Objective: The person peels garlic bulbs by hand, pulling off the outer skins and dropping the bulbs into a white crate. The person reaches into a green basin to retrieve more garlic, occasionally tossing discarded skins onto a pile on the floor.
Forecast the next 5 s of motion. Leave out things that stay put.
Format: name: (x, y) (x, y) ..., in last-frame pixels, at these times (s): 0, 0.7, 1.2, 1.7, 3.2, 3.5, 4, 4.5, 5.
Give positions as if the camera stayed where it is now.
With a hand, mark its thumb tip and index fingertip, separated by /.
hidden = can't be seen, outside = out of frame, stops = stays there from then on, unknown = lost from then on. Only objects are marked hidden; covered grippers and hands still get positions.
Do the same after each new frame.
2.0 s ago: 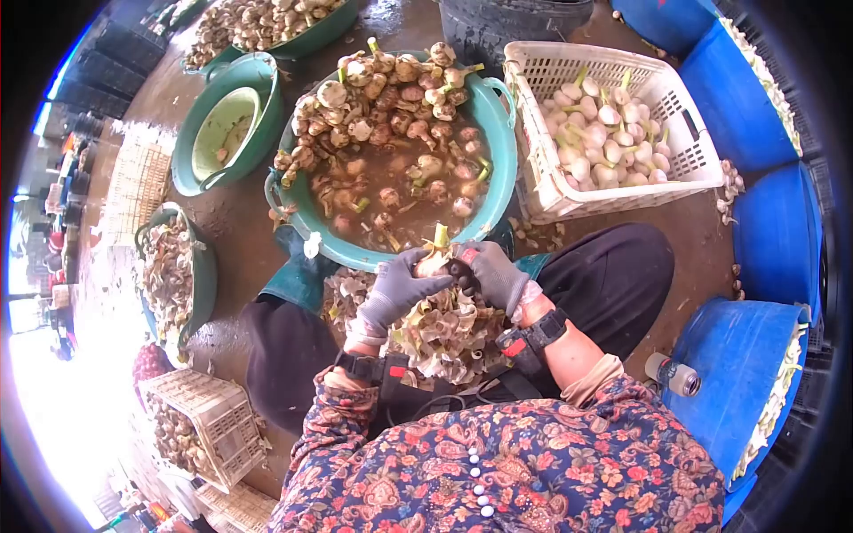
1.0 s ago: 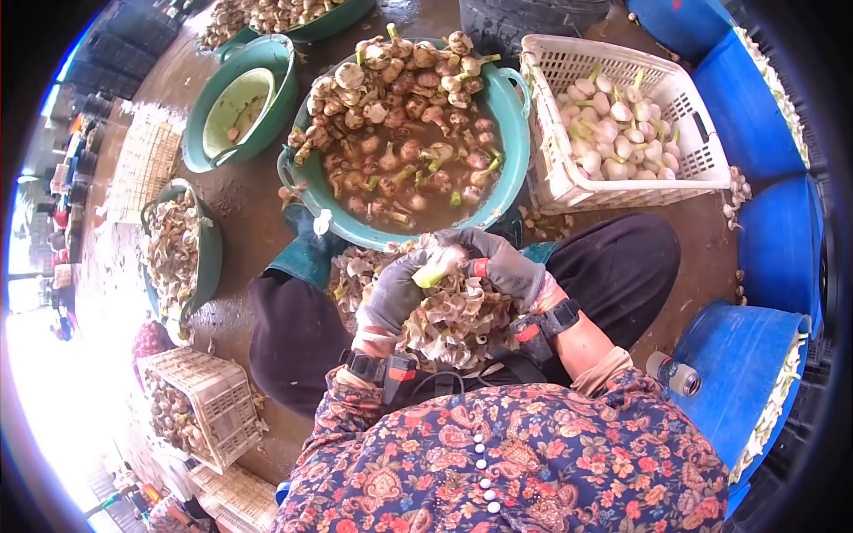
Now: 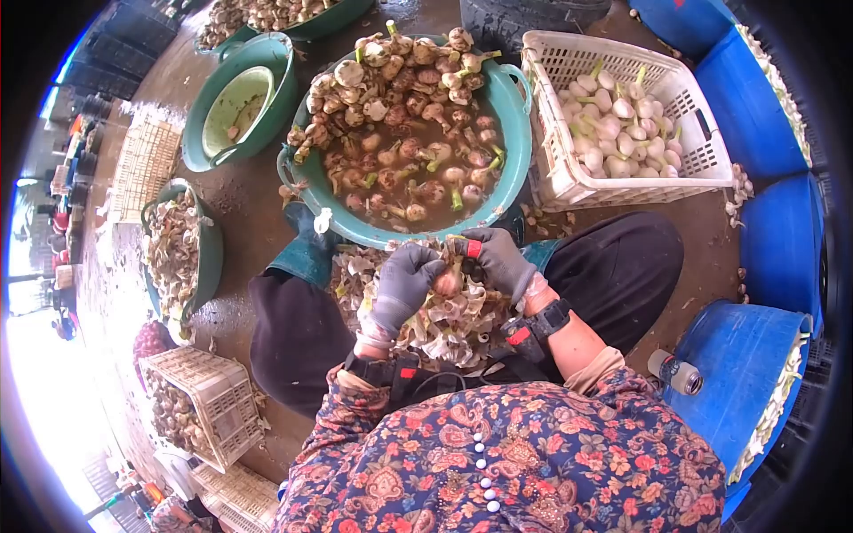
small knife with red band: (473, 249) (504, 213) (478, 240) (482, 241) (476, 238) (459, 260) (464, 262) (483, 244) (480, 275)
garlic bulb with green stem: (448, 280) (470, 237) (450, 243) (450, 242) hidden hidden hidden hidden hidden
left hand: (441, 265)/(435, 265) (446, 292)/(429, 281) (448, 254)/(442, 249) (437, 255)/(432, 259) (444, 261)/(454, 244) (459, 276)/(443, 247) (459, 284)/(446, 254) (466, 273)/(445, 233) (414, 250)/(432, 250)
right hand: (454, 243)/(449, 245) (500, 208)/(486, 233) (472, 230)/(469, 242) (477, 233)/(470, 247) (465, 235)/(452, 240) (444, 246)/(449, 255) (450, 254)/(459, 261) (476, 230)/(448, 246) (458, 269)/(442, 247)

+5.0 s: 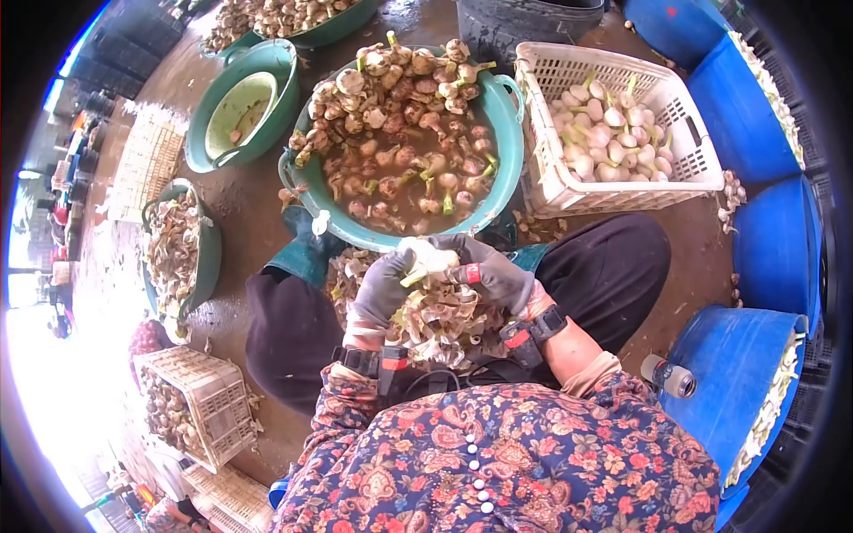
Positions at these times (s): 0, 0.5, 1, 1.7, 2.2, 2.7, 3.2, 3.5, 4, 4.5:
small knife with red band: (471, 273) (470, 241) (471, 239) (455, 213) (482, 229) (478, 256) (484, 224) (485, 226) stops
garlic bulb with green stem: (432, 259) (446, 256) (446, 241) hidden hidden hidden hidden hidden hidden hidden
garlic bulb with green stem: hidden hidden hidden (439, 224) (459, 246) (447, 243) (456, 239) (480, 232) (460, 240) (461, 243)
left hand: (408, 249)/(425, 249) (407, 275)/(419, 269) (423, 228)/(406, 221) (455, 234)/(443, 207) (462, 256)/(444, 218) (427, 243)/(437, 242) (415, 270)/(426, 266) (374, 301)/(385, 312) (418, 235)/(426, 249) (432, 249)/(437, 256)
right hand: (449, 267)/(435, 247) (466, 234)/(461, 238) (463, 232)/(464, 235) (444, 204)/(453, 212) (472, 214)/(448, 233) (455, 249)/(443, 230) (471, 212)/(461, 211) (487, 216)/(471, 220) (476, 218)/(451, 223) (467, 229)/(450, 230)

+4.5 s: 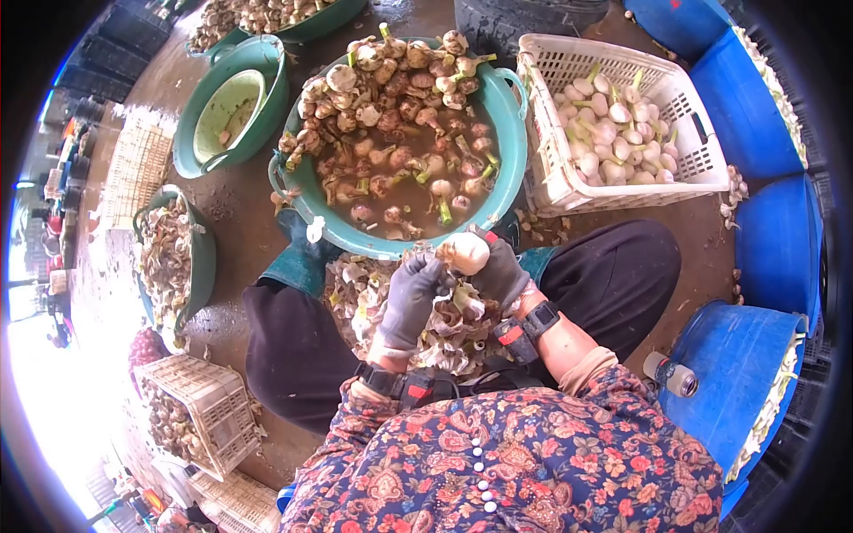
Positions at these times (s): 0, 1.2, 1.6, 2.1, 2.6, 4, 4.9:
small knife with red band: (489, 239) (479, 223) (471, 239) (484, 241) (465, 259) (476, 251) (583, 172)
garlic bulb with green stem: hidden (435, 212) (434, 240) (455, 254) (445, 266) (453, 270) (566, 134)
left hand: (435, 262)/(441, 269) (436, 220)/(434, 201) (453, 251)/(418, 214) (449, 263)/(435, 236) (442, 270)/(444, 257) (446, 289)/(441, 285) (443, 217)/(423, 213)
right hand: (470, 236)/(452, 237) (467, 206)/(458, 219) (459, 223)/(457, 245) (478, 225)/(446, 247) (454, 252)/(453, 252) (463, 236)/(461, 240) (583, 158)/(533, 161)

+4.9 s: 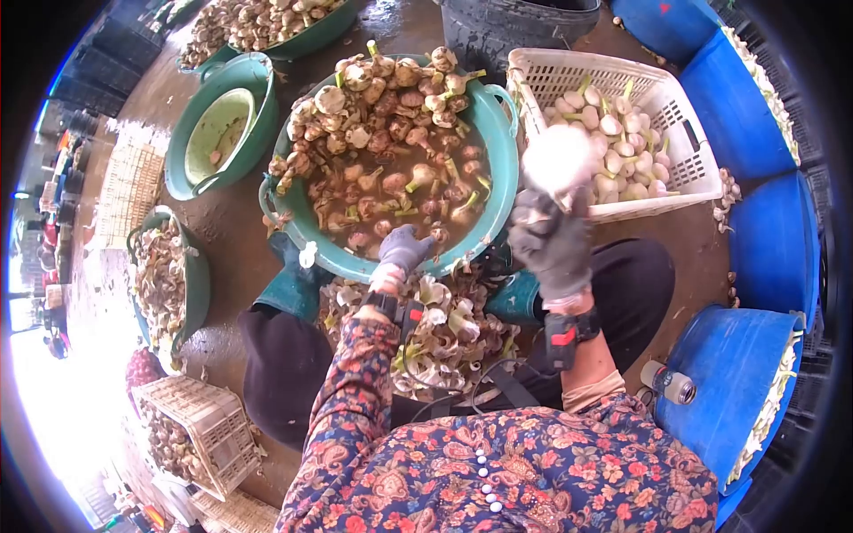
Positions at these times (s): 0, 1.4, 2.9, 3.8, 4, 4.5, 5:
small knife with red band: (576, 197) (481, 262) (472, 269) (489, 213) (562, 84) (453, 238) (478, 256)
garlic bulb with green stem: hidden (450, 269) (448, 289) (464, 218) outside hidden hidden
garlic bulb with green stem: hidden hidden hidden hidden hidden (434, 251) (449, 266)
left hand: (436, 241)/(415, 236) (458, 286)/(450, 257) (433, 310)/(438, 299) (437, 210)/(432, 225) (433, 201)/(426, 210) (454, 261)/(437, 241) (448, 273)/(447, 266)
right hand: (576, 182)/(525, 188) (476, 252)/(452, 272) (461, 262)/(456, 266) (491, 201)/(470, 202) (517, 80)/(490, 94) (442, 230)/(456, 242) (470, 247)/(452, 267)

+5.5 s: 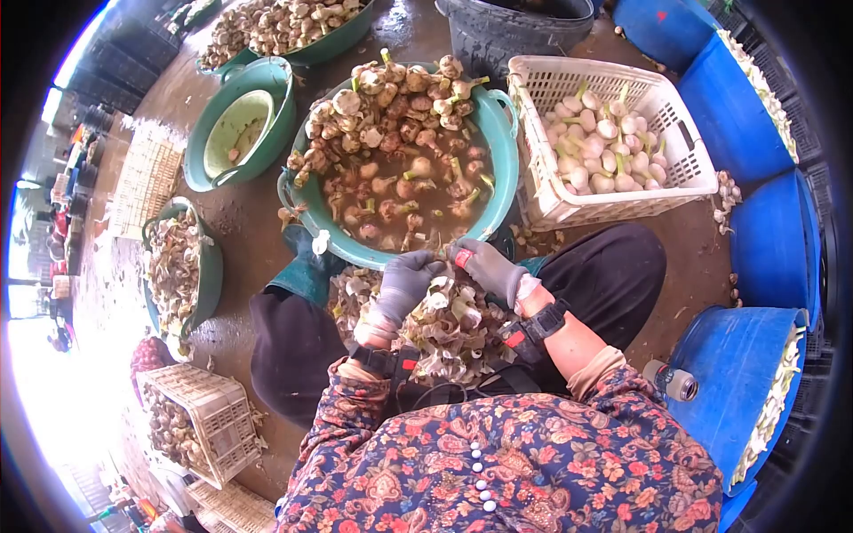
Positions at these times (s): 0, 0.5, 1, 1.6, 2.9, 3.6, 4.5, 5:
small knife with red band: (461, 257) (451, 283) (496, 231) (480, 238) (455, 265) (460, 274) (466, 254) (467, 253)
garlic bulb with green stem: (443, 266) (424, 255) (474, 241) (458, 245) hidden hidden hidden hidden
garlic bulb with green stem: hidden hidden hidden hidden (429, 278) (434, 275) (434, 261) (439, 260)
left hand: (442, 268)/(441, 261) (412, 259)/(425, 249) (409, 308)/(414, 306) (424, 234)/(413, 230) (439, 286)/(431, 269) (435, 279)/(433, 271) (414, 284)/(421, 284) (429, 266)/(426, 257)
right hand: (449, 249)/(451, 260) (445, 270)/(436, 254) (488, 224)/(481, 235) (471, 231)/(470, 240) (438, 256)/(444, 262) (444, 265)/(452, 267) (455, 242)/(442, 253) (453, 241)/(454, 248)

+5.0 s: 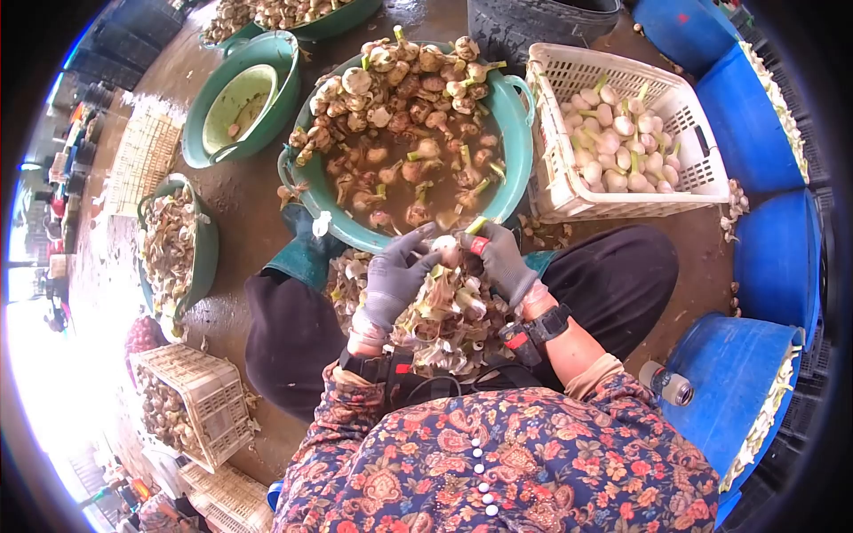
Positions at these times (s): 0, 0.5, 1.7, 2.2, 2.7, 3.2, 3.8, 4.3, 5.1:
small knife with red band: (478, 245) (493, 232) (461, 218) (489, 229) (467, 267) (499, 229) (462, 257) (478, 244) (486, 229)
garlic bulb with green stem: hidden hidden (442, 230) (466, 248) (457, 260) (466, 231) (441, 266) (462, 265) (462, 246)
left hand: (437, 256)/(434, 246) (443, 300)/(436, 294) (450, 241)/(439, 216) (454, 254)/(448, 230) (437, 260)/(439, 262) (459, 323)/(458, 315) (455, 280)/(443, 247) (455, 264)/(436, 226) (424, 293)/(433, 287)
right hand: (465, 232)/(464, 238) (477, 225)/(475, 239) (450, 205)/(464, 223) (480, 218)/(458, 236) (451, 282)/(449, 239) (487, 220)/(471, 214) (448, 245)/(461, 256) (470, 228)/(446, 245) (477, 219)/(468, 223)

